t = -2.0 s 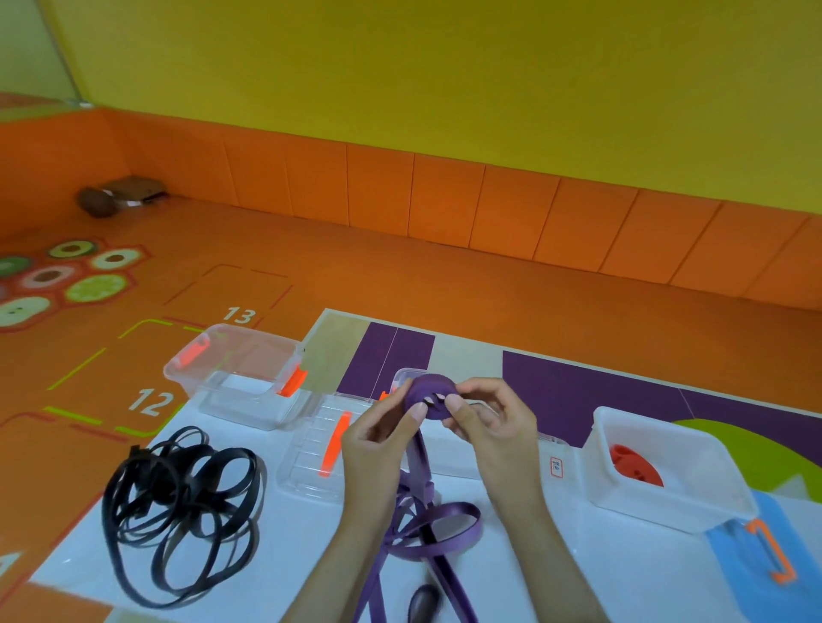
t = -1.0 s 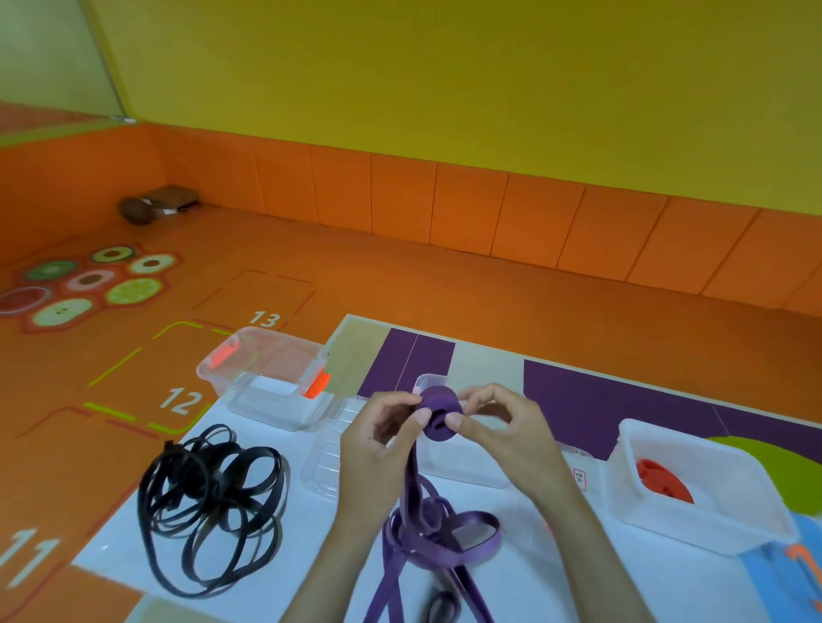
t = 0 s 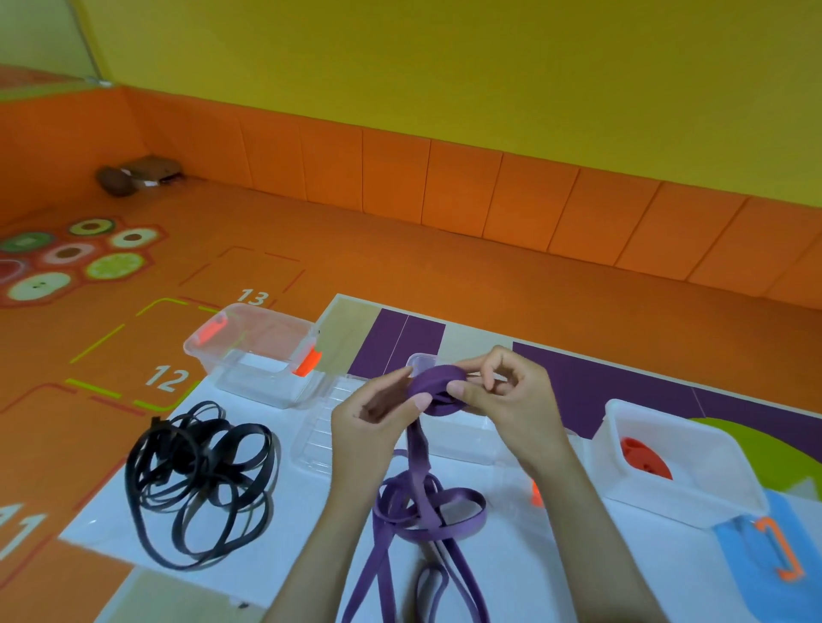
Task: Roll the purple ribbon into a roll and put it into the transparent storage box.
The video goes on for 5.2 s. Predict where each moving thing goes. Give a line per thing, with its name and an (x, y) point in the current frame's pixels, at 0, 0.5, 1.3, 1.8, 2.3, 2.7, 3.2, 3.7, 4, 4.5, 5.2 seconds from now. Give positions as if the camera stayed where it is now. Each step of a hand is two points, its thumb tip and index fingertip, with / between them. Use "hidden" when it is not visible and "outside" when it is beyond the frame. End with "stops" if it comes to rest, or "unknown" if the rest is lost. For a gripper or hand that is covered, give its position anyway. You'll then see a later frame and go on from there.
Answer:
purple ribbon: (438, 389) (427, 422) (434, 419) (442, 425) (440, 397) (453, 391) (446, 395) (459, 412) (470, 381) (455, 383) (465, 403)
left hand: (424, 400)/(412, 370) (414, 418)/(392, 393) (424, 415)/(412, 394) (439, 422)/(427, 389) (427, 399)/(428, 383) (437, 390)/(435, 370) (433, 386)/(439, 379) (450, 402)/(450, 386) (446, 381)/(446, 359) (439, 382)/(431, 365) (443, 403)/(446, 379)
right hand: (455, 385)/(489, 390) (434, 416)/(443, 391) (446, 414)/(443, 399) (441, 423)/(444, 407) (455, 396)/(454, 382) (464, 388)/(462, 373) (464, 395)/(462, 385) (469, 410)/(468, 398) (486, 379)/(485, 368) (471, 378)/(470, 352) (478, 393)/(475, 368)

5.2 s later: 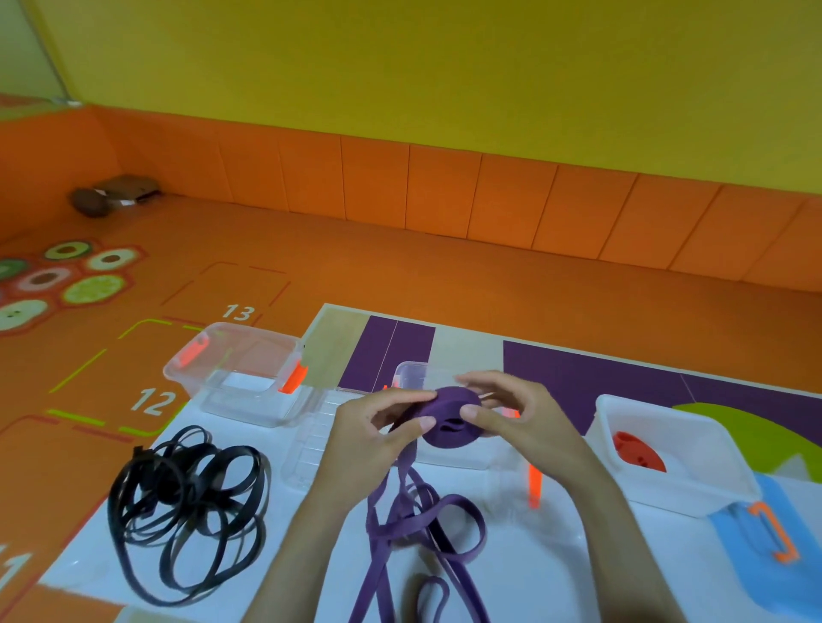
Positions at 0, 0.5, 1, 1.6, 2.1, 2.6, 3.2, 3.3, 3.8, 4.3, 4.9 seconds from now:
purple ribbon: (451, 417) (447, 403) (452, 421) (447, 439) (438, 441) (432, 466) (453, 418) (458, 391) (473, 314) (463, 319) (466, 354)
left hand: (428, 419)/(430, 394) (419, 408)/(420, 380) (425, 418)/(422, 400) (420, 425)/(420, 412) (414, 438)/(411, 418) (422, 461)/(418, 424) (437, 425)/(429, 394) (439, 399)/(431, 370) (451, 316)/(445, 297) (422, 335)/(418, 305) (433, 352)/(425, 329)
right hand: (463, 407)/(459, 380) (470, 397)/(463, 384) (460, 413)/(458, 394) (452, 414)/(444, 411) (448, 419)/(439, 409) (441, 453)/(436, 424) (463, 408)/(466, 391) (467, 382)/(471, 362) (476, 304)/(477, 282) (494, 308)/(492, 297) (475, 346)/(474, 331)

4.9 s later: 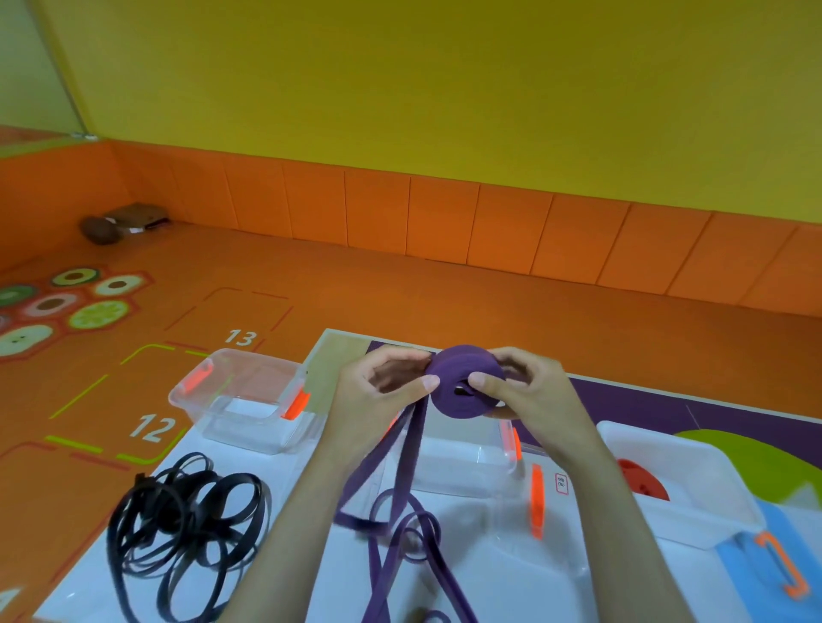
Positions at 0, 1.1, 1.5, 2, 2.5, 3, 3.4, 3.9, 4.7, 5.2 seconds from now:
purple ribbon: (464, 382) (426, 382) (425, 387) (450, 392) (458, 391) (451, 407) (458, 410) (445, 408) (466, 426) (460, 434)
left hand: (433, 380)/(425, 358) (403, 357)/(402, 351) (392, 376)/(393, 358) (417, 401)/(413, 378) (423, 390)/(424, 386) (427, 398)/(421, 392) (419, 410)/(415, 384) (420, 403)/(403, 380) (422, 434)/(426, 414) (432, 435)/(428, 414)
right hand: (473, 374)/(471, 359) (450, 382)/(448, 374) (449, 392)/(440, 387) (468, 382)/(466, 375) (483, 388)/(479, 379) (468, 410)/(468, 391) (476, 402)/(475, 394) (469, 413)/(457, 412) (481, 414)/(475, 401) (473, 424)/(470, 410)

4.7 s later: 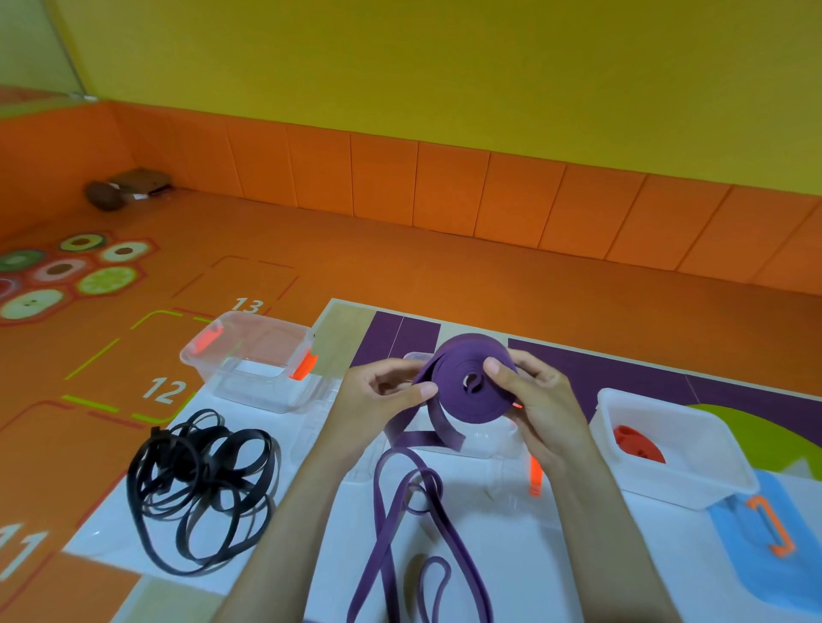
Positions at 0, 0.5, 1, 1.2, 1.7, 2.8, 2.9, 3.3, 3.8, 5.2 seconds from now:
purple ribbon: (473, 379) (467, 386) (463, 398) (457, 402) (460, 398) (470, 400) (469, 403) (473, 403) (466, 409) (479, 436)
left hand: (430, 386)/(434, 367) (439, 387)/(435, 367) (435, 391)/(438, 377) (431, 391)/(431, 377) (416, 362)/(436, 364) (440, 385)/(447, 369) (440, 391)/(443, 375) (445, 391)/(449, 372) (442, 389)/(441, 376) (406, 440)/(414, 422)
right hand: (488, 366)/(482, 355) (480, 376)/(477, 364) (493, 377)/(471, 376) (484, 387)/(471, 390) (465, 383)/(462, 370) (490, 365)/(477, 368) (487, 368)/(474, 369) (485, 367)/(473, 374) (484, 381)/(467, 364) (493, 426)/(483, 412)

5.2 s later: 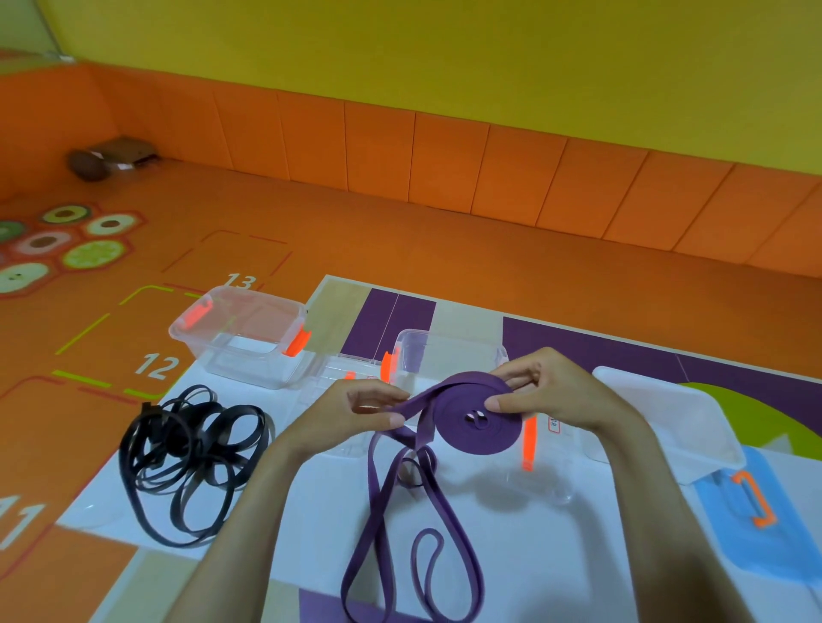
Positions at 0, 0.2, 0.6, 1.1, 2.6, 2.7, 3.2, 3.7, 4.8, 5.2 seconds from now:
purple ribbon: (475, 414) (481, 408) (495, 402) (498, 397) (480, 414) (480, 413) (473, 401) (475, 404) (498, 409) (519, 423)
left hand: (401, 417)/(408, 399) (389, 436)/(396, 422) (384, 409)/(379, 400) (394, 412)/(392, 386) (471, 387)/(466, 377) (464, 390)/(464, 373) (443, 380)/(450, 358) (449, 382)/(454, 359) (474, 385)/(480, 364) (497, 396)/(488, 391)
right hand: (490, 403)/(479, 389) (496, 397)/(485, 384) (510, 391)/(502, 380) (514, 387)/(507, 375) (490, 401)/(482, 383) (490, 399)/(483, 383) (487, 390)/(476, 378) (486, 386)/(477, 385) (516, 402)/(507, 386) (538, 418)/(529, 402)

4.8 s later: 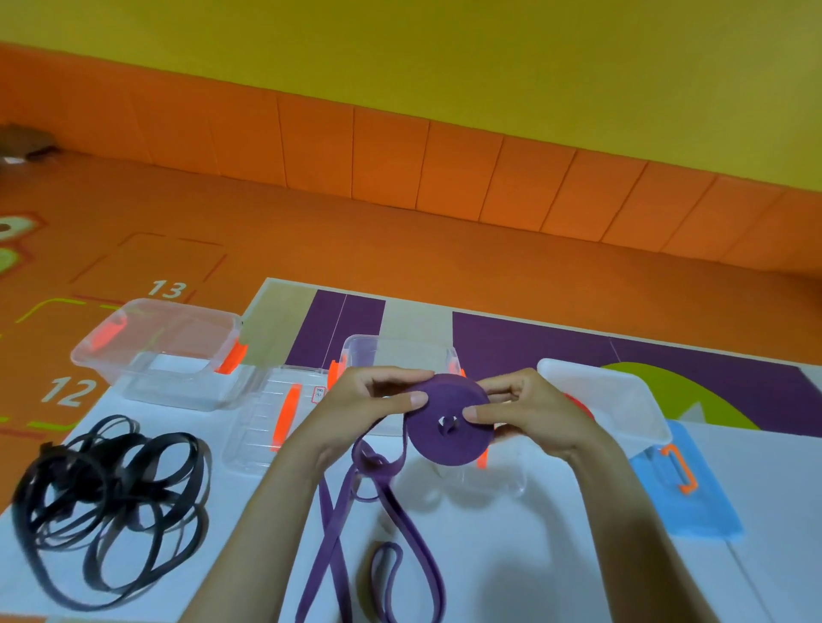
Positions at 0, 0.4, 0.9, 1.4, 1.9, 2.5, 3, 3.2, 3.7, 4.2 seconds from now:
purple ribbon: (448, 420) (470, 431) (521, 421) (566, 432) (582, 433) (509, 424) (423, 387) (391, 387) (382, 362) (408, 348)
left hand: (422, 398)/(428, 374) (447, 406)/(437, 401) (500, 397)/(496, 378) (544, 406)/(539, 390) (564, 400)/(543, 383) (483, 414)/(476, 391) (413, 412)/(392, 363) (379, 411)/(351, 364) (363, 374)/(341, 351) (389, 348)/(384, 337)
right hand: (466, 412)/(456, 395) (488, 424)/(479, 408) (537, 417)/(527, 403) (591, 407)/(572, 408) (600, 418)/(584, 385) (529, 416)/(524, 385) (446, 387)/(453, 363) (409, 390)/(423, 374) (415, 357)/(409, 364) (430, 355)/(423, 333)

